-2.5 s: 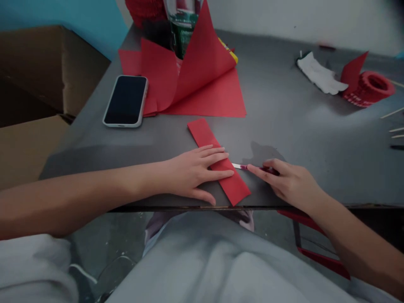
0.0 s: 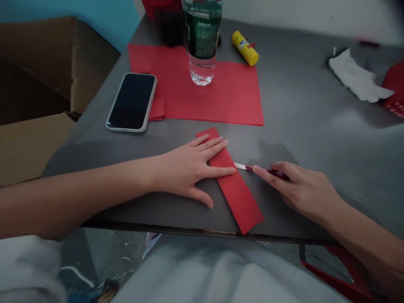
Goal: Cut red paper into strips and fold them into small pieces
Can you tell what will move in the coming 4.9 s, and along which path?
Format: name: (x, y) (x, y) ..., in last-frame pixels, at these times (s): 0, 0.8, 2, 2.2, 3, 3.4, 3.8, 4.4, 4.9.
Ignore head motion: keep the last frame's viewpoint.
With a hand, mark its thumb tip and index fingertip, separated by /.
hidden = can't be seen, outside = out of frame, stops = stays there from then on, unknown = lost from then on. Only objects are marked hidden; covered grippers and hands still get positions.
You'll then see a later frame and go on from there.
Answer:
pink craft knife: (254, 169) (243, 155) (244, 149) (239, 142) (238, 138) (241, 144) (236, 135) (238, 133) (268, 142)
folded red paper strip: (230, 181) (230, 179) (231, 183) (231, 182) (231, 182) (232, 183) (231, 184) (231, 183) (239, 178)
left hand: (212, 206)/(236, 170) (212, 206)/(234, 165) (212, 192)/(231, 157) (212, 193)/(231, 157) (210, 191)/(225, 150) (211, 189)/(224, 150) (211, 188)/(225, 151) (212, 188)/(226, 151) (218, 171)/(222, 152)
right hand: (279, 178)/(256, 167) (267, 162)/(245, 155) (268, 154)/(244, 148) (260, 148)/(238, 141) (258, 145)/(236, 137) (260, 148)/(239, 141) (255, 142)/(234, 134) (257, 141)/(237, 132) (288, 157)/(270, 142)

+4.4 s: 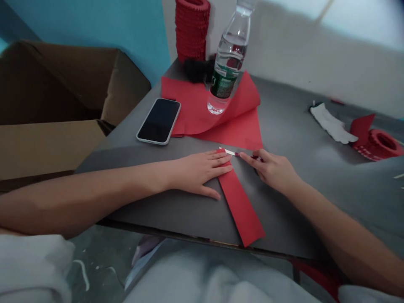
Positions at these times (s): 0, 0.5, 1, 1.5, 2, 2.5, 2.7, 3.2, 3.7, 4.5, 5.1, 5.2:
pink craft knife: (242, 155) (267, 166) (306, 188) (252, 215) (246, 213) (248, 212) (249, 212) (256, 214) (243, 215) (236, 211) stops
folded red paper strip: (236, 197) (243, 193) (238, 182) (224, 152) (221, 153) (221, 153) (220, 152) (221, 155) stops
left hand: (220, 200)/(233, 169) (226, 185)/(229, 169) (227, 186)/(225, 174) (227, 156)/(227, 157) (225, 159)/(224, 151) (226, 162)/(227, 143) (224, 160)/(222, 138) (229, 165)/(227, 157) stops
right hand: (258, 163)/(242, 154) (283, 180)/(268, 166) (320, 210)/(308, 191) (272, 233)/(258, 216) (262, 233)/(249, 214) (263, 233)/(251, 213) (265, 232)/(252, 213) (269, 235)/(260, 217) (260, 235)/(247, 217) (253, 230)/(239, 214) stops

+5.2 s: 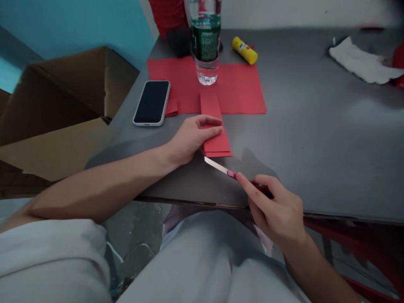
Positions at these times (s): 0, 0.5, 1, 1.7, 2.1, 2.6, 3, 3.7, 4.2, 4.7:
pink craft knife: (235, 175) (237, 175) (243, 174) (251, 174) (253, 174) (257, 174) (260, 174) (269, 185) (259, 169) (259, 169)
folded red paper strip: (213, 124) (213, 124) (215, 125) (215, 127) (211, 130) (210, 130) (207, 132) (221, 140) (220, 138) (226, 145)
folded red paper strip: hidden hidden hidden hidden (212, 142) (207, 139) (208, 138) (219, 145) (219, 143) (222, 149)
left hand: (224, 130)/(223, 123) (224, 130)/(223, 123) (226, 133)/(225, 127) (228, 138)/(228, 134) (221, 145)/(213, 146) (227, 168)/(234, 160) (224, 170)/(225, 146) (229, 181)/(237, 159) (229, 181)/(236, 157) (231, 189)/(238, 163)
right hand: (256, 192)/(238, 176) (256, 190)/(238, 175) (265, 192)/(247, 174) (271, 193)/(255, 175) (272, 190)/(255, 175) (276, 190)/(260, 175) (279, 189)/(262, 174) (297, 201)/(273, 185) (283, 184)/(262, 170) (283, 184)/(261, 170)

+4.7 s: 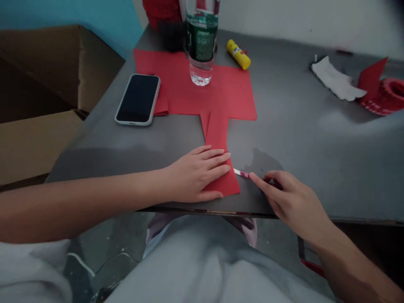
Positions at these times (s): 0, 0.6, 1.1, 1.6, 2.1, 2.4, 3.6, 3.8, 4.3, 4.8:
pink craft knife: (249, 175) (246, 168) (247, 169) (250, 169) (243, 156) (244, 155) (245, 155) (244, 154) (241, 146) (240, 143)
folded red paper strip: (218, 150) (220, 152) (220, 157) (221, 156) (221, 155) (222, 155) (223, 165) stops
folded red paper strip: (214, 154) (216, 156) (192, 155) (190, 152) (189, 150) (191, 158) stops
left hand: (222, 195)/(229, 169) (222, 198)/(233, 181) (217, 201)/(218, 163) (211, 203)/(235, 175) (212, 203)/(233, 173) (213, 188)/(232, 163) (213, 190)/(233, 165) (212, 189)/(232, 165) (216, 174)/(228, 157) (213, 175)/(225, 155)
right hand: (270, 190)/(251, 176) (267, 184)/(248, 170) (264, 182)/(247, 169) (269, 182)/(251, 169) (260, 166)/(243, 156) (263, 165)/(245, 156) (264, 164)/(246, 155) (263, 164)/(245, 154) (256, 154)/(240, 146) (256, 151)/(240, 143)

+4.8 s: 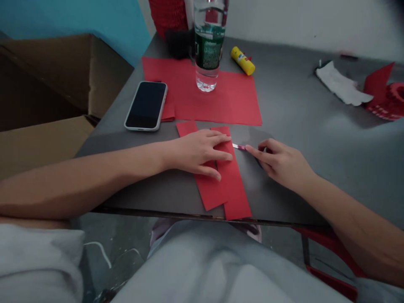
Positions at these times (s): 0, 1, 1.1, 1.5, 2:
pink craft knife: (246, 148) (242, 139) (242, 138) (244, 139) (242, 133)
right hand: (262, 157)/(246, 149) (256, 147)/(242, 139) (255, 147)/(242, 138) (259, 146)/(244, 139) (255, 141)/(242, 133)

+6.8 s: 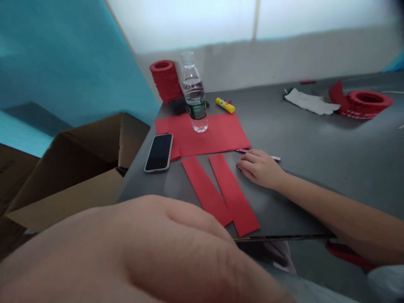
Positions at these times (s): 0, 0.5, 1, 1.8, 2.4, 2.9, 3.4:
folded red paper strip: (232, 192) (232, 192) (233, 192) (231, 188) (228, 185) (213, 160) (210, 161)
folded red paper strip: (205, 190) (205, 190) (206, 193) (207, 190) (212, 184) (209, 162) (207, 162)
right hand: (241, 168)/(240, 167) (241, 168)/(239, 168) (222, 166)/(221, 163) unknown

